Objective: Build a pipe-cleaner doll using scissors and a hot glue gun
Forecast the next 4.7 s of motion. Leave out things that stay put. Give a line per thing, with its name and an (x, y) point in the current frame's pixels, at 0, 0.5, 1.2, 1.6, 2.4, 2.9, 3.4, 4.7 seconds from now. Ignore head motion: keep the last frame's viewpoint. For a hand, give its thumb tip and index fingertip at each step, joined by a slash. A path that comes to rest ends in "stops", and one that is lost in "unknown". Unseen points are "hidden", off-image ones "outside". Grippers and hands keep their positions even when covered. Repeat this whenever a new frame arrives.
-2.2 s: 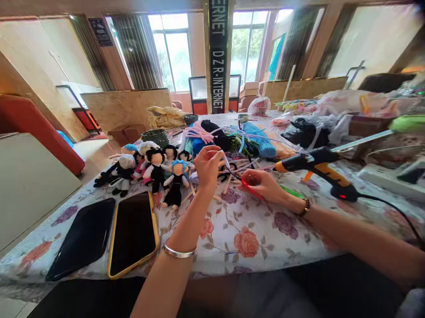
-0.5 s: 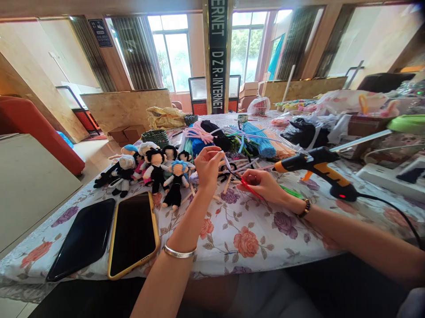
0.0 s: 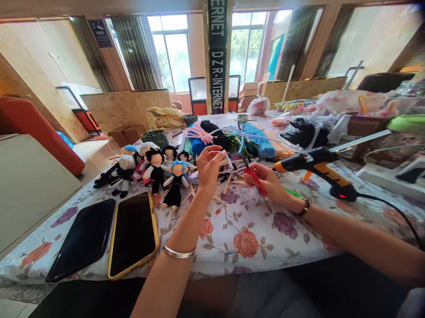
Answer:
short lavender pipe cleaner: (228, 161) (241, 167) (245, 163) (245, 163) (233, 158) stops
left hand: (227, 152)/(222, 150) (245, 161)/(241, 155) (254, 166)/(247, 168) (250, 165)/(245, 168) (233, 149)/(232, 152) (234, 149)/(232, 153) stops
right hand: (243, 176)/(248, 176) (245, 173)/(248, 172) (244, 175)/(255, 170) (243, 175)/(254, 170) (238, 187)/(247, 182) stops

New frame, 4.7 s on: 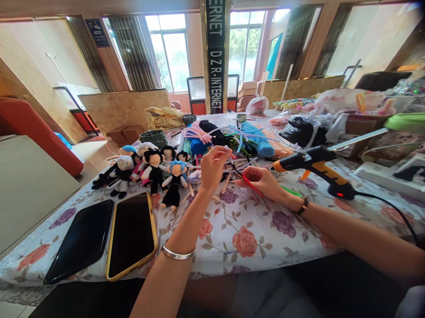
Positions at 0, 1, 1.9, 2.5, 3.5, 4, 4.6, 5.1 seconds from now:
red-handled scissors: (246, 179) (247, 179) (244, 181) (249, 207) stops
short lavender pipe cleaner: (232, 158) (232, 158) (229, 156) (225, 154) (241, 162) (242, 161) (245, 164) (241, 162)
left hand: (233, 150)/(231, 155) (232, 150)/(231, 155) (230, 149)/(228, 154) (226, 150)/(225, 153) (242, 160)/(239, 163) (245, 163)/(242, 164) (251, 168)/(247, 165) (248, 167)/(243, 167)
right hand: (238, 186)/(246, 182) (237, 185)/(247, 181) (235, 188)/(245, 185) (254, 206)/(258, 207) (249, 174)/(250, 167) (253, 166)/(254, 158) (252, 167)/(252, 156) (248, 163)/(244, 158)

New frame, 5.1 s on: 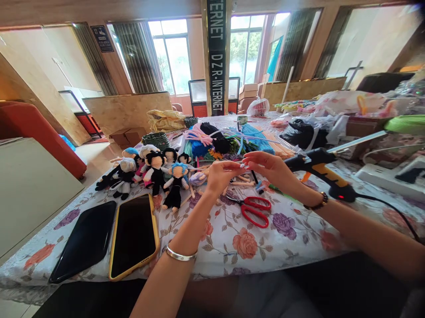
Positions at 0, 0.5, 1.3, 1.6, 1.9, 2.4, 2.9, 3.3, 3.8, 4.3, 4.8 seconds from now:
short lavender pipe cleaner: (242, 164) (244, 166) (244, 169) (243, 167) (244, 167) (239, 173) (238, 188) (243, 193) (249, 199) (256, 206) (255, 215)
lavender-haired pipe-cleaner doll: (198, 178) (198, 178) (202, 167) (203, 157) (200, 148) (199, 141) (199, 140) (215, 154) (224, 160) (228, 163) (236, 165)
left hand: (249, 170)/(243, 169) (224, 165)/(221, 158) (207, 173)/(204, 173) (210, 159)/(204, 157) (204, 147)/(197, 145) (210, 145)/(210, 138) (204, 139)/(196, 134) (209, 149)/(209, 150) (219, 155)/(220, 155) (224, 157)/(225, 157) (233, 157)/(236, 159)
right hand: (248, 165)/(245, 161) (248, 164)/(245, 167) (249, 163)/(247, 169) (248, 165)/(244, 170) (245, 168)/(246, 172) (239, 176)/(241, 178) (241, 192)/(241, 195) (254, 212)/(254, 218) (251, 221)/(255, 223) (248, 214)/(253, 216) (245, 172)/(238, 159)

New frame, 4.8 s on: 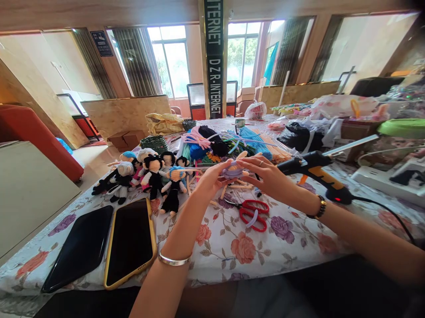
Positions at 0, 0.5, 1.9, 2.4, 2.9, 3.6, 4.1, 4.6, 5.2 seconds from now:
lavender-haired pipe-cleaner doll: (232, 170) (234, 170) (220, 162) (221, 163) (224, 162) (226, 163) (229, 160) (233, 157) (234, 158)
black and orange hot glue gun: (311, 166) (311, 166) hidden (309, 165) (314, 150) (287, 150) (284, 151) (289, 147) (297, 143)
left hand: (231, 161)/(234, 163) (232, 161)/(237, 162) (214, 156)/(215, 155) (214, 157)/(215, 154) (220, 156)/(222, 154) (224, 153)/(226, 154) (224, 153)/(230, 152) stops

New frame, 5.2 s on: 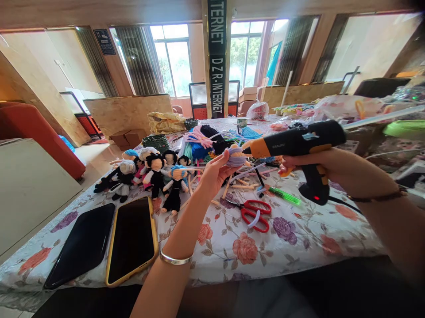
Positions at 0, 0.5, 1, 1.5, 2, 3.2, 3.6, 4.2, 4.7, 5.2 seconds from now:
black and orange hot glue gun: (302, 143) (293, 150) stops
left hand: (229, 150)/(235, 151) (228, 150)/(235, 153) (230, 155)/(235, 153) (234, 154)/(236, 155) (235, 154)/(236, 155) (239, 158)/(240, 155) stops
right hand: (281, 161)/(281, 157) (273, 168)/(271, 162) (273, 162)/(273, 159) (273, 164)/(273, 161) (273, 164)/(273, 164) (274, 163)/(279, 169) (274, 163)/(279, 167) (273, 162)/(280, 170) stops

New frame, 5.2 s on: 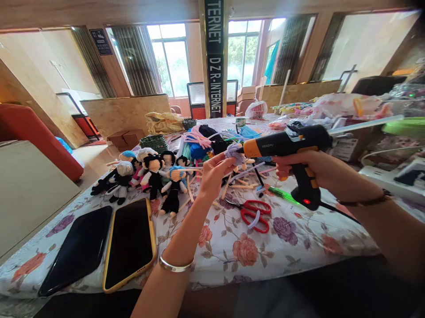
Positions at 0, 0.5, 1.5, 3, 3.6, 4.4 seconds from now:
left hand: (237, 158)/(236, 155) (235, 157)/(235, 154) (230, 160)/(228, 155) (224, 161)/(221, 159) stops

